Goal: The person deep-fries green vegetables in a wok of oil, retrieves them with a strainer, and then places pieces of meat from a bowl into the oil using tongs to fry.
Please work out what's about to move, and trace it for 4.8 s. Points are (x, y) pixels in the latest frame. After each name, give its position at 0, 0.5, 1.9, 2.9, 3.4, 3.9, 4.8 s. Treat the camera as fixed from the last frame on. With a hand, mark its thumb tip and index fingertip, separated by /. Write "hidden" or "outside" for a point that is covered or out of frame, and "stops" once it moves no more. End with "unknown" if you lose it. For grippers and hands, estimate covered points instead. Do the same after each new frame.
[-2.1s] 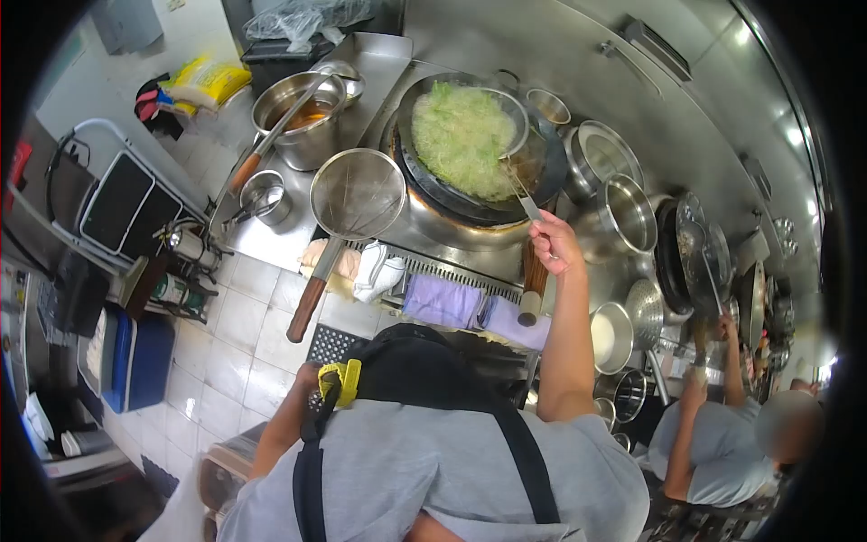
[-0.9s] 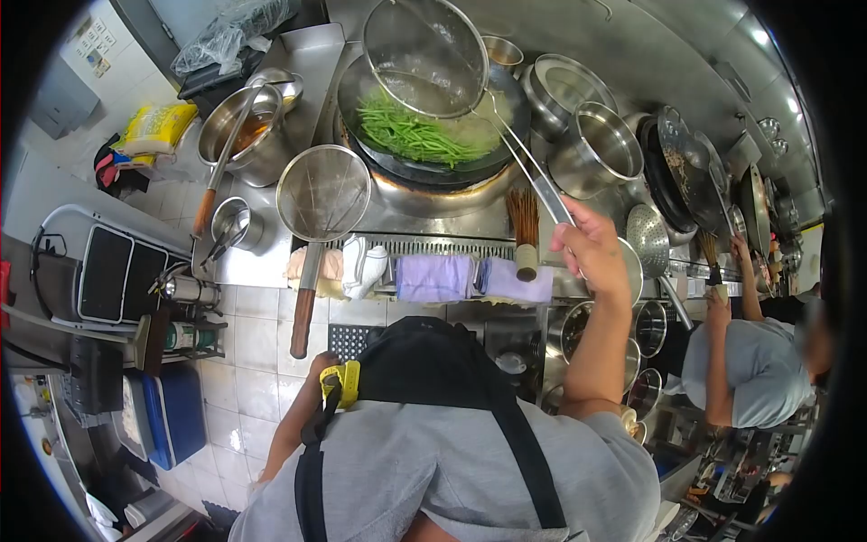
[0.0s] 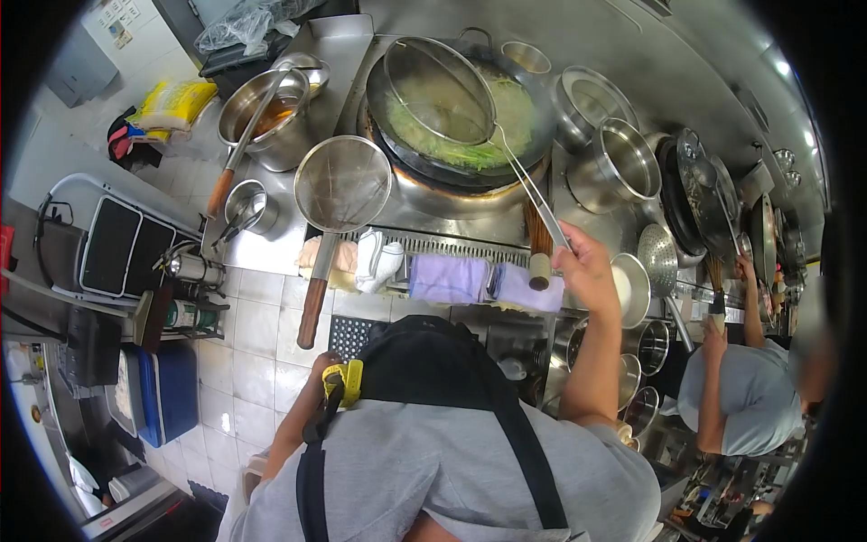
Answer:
wire mesh strainer with metal handle: (439, 89) (472, 106) (580, 76) (550, 72) (536, 83) (570, 67) (502, 73)
green vegetables: (454, 133) (454, 126) (463, 109) stops
left hand: (341, 360)/(340, 358) (341, 355)/(340, 351) (475, 178)/(463, 176) (462, 191)/(460, 175) (457, 213)/(468, 176) stops
right hand: (561, 251)/(553, 224) (596, 268)/(589, 238) (587, 250)/(592, 225) (552, 239)/(558, 215) (536, 216)/(543, 197) (572, 197)/(579, 179) (546, 236)/(546, 209)

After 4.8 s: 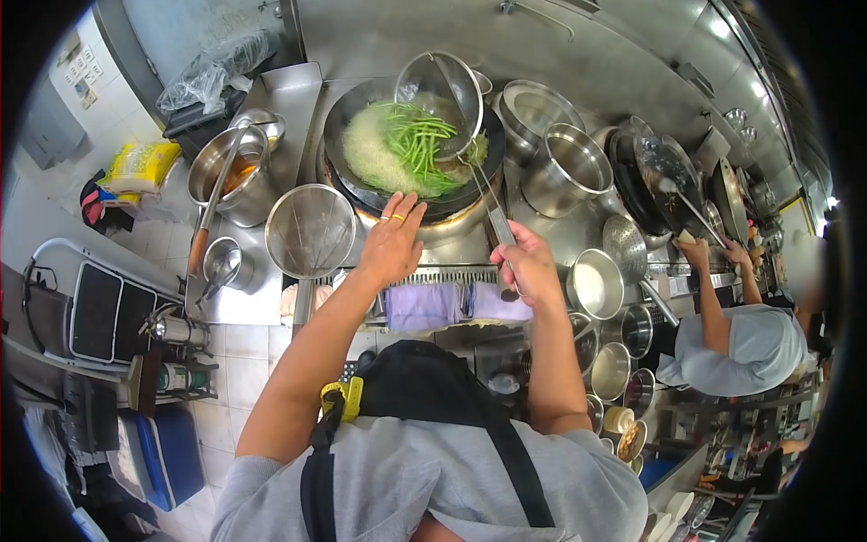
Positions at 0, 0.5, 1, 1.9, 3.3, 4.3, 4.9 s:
wire mesh strainer with metal handle: (439, 106) (423, 120) (455, 98) (586, 155) stops
right hand: (502, 248)/(499, 223) (492, 261)/(489, 235) (499, 256)/(500, 231) (464, 270)/(456, 259) (363, 341)/(347, 303) stops

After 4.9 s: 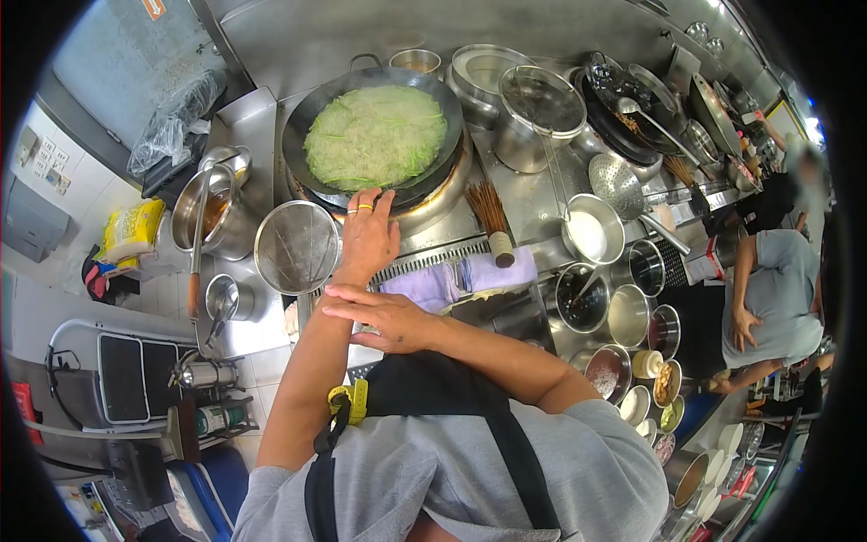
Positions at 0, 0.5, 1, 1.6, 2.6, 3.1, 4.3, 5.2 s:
right hand: (354, 339)/(328, 307) (362, 326)/(330, 307) (363, 329)/(331, 308) (376, 308)/(341, 279) (359, 259)/(364, 226) (360, 253)/(365, 234) (363, 244)/(368, 234) (361, 243)/(366, 231)

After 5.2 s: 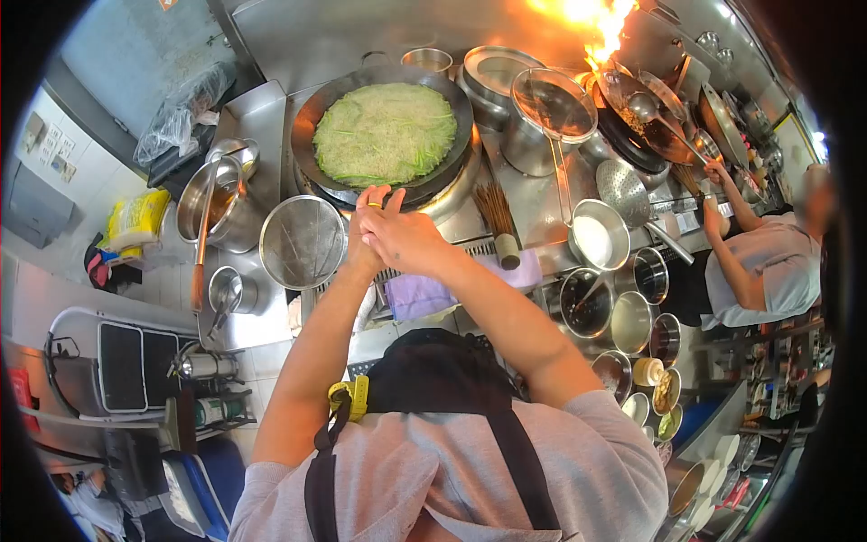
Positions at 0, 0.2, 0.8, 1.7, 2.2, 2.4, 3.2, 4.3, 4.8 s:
left hand: (404, 227)/(400, 192) (402, 223)/(401, 190) (406, 226)/(405, 191) (405, 227)/(403, 191) (405, 227)/(397, 206) (402, 226)/(395, 203) (401, 232)/(400, 210) (396, 233)/(397, 218) (410, 226)/(407, 214)
right hand: (369, 241)/(374, 229) (369, 250)/(377, 235) (369, 243)/(372, 203) (370, 247)/(381, 211) (376, 249)/(396, 210) (377, 249)/(395, 211) (428, 302)/(425, 292) (417, 358)/(420, 352) (501, 394)/(499, 389)

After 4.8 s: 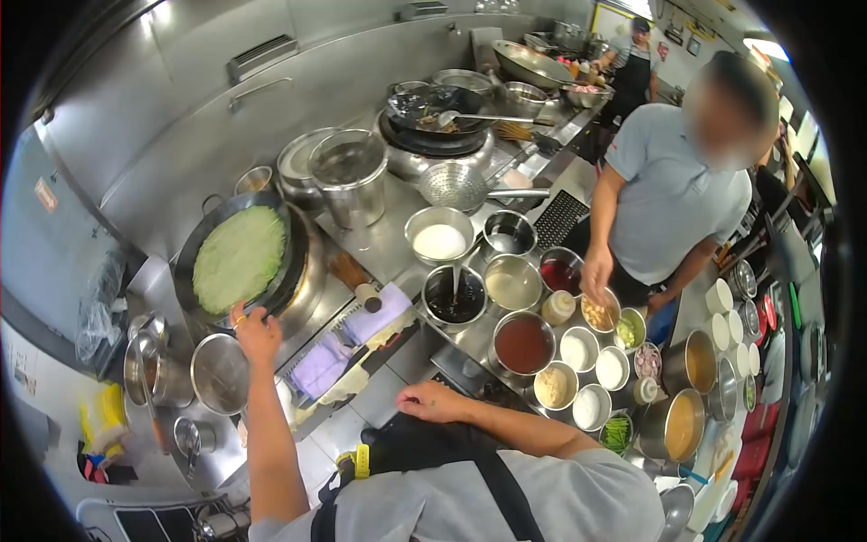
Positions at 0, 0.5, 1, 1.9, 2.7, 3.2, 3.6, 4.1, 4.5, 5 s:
wire mesh strainer with metal handle: (348, 157) (348, 157) (348, 157) (282, 153) (215, 200) (251, 214) (239, 239) (210, 219) (220, 239) (219, 240)
left hand: (268, 319)/(261, 312) (269, 324)/(260, 314) (264, 327)/(258, 318) (304, 383)/(310, 379) (356, 485)/(364, 493) (334, 461)/(342, 466) (344, 470)/(349, 474) (342, 474)/(348, 479) (340, 477)/(346, 482) (331, 472)/(337, 477)
right hand: (403, 407)/(403, 405) (389, 408)/(386, 403) (349, 391)/(348, 393) (323, 232)/(325, 215) (291, 236)/(282, 221) (300, 254)/(296, 248) (305, 270)/(298, 266) (301, 262)/(291, 250) (316, 277)/(302, 260) (333, 266)/(315, 251)

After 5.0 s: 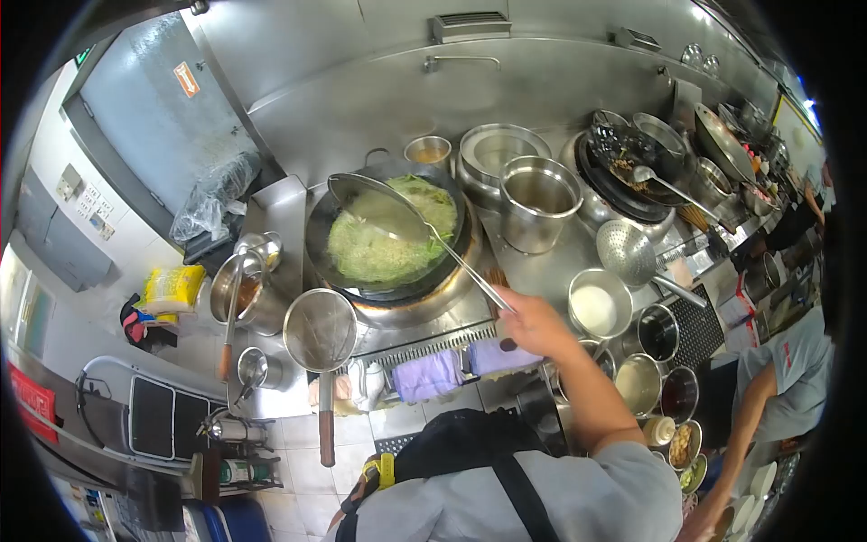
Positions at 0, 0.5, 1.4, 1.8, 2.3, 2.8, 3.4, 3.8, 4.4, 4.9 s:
wire mesh strainer with metal handle: (379, 207) (416, 173) (535, 160) (550, 182) stops
left hand: (375, 462)/(376, 467) (378, 459)/(379, 463) (390, 430)/(388, 433) (416, 411)/(412, 411) (496, 424)/(501, 428) (525, 465)/(552, 492) (520, 504)/(548, 526) (526, 520)/(553, 540) (542, 528)/outside (537, 524)/outside
right hand: (506, 314)/(494, 288) (497, 292)/(494, 270) (547, 274)/(545, 265) (577, 314)/(543, 316) (512, 460)/(510, 444) (464, 507)/(507, 475) (470, 541)/(500, 518) outside/(502, 528) outside outside/(513, 534)

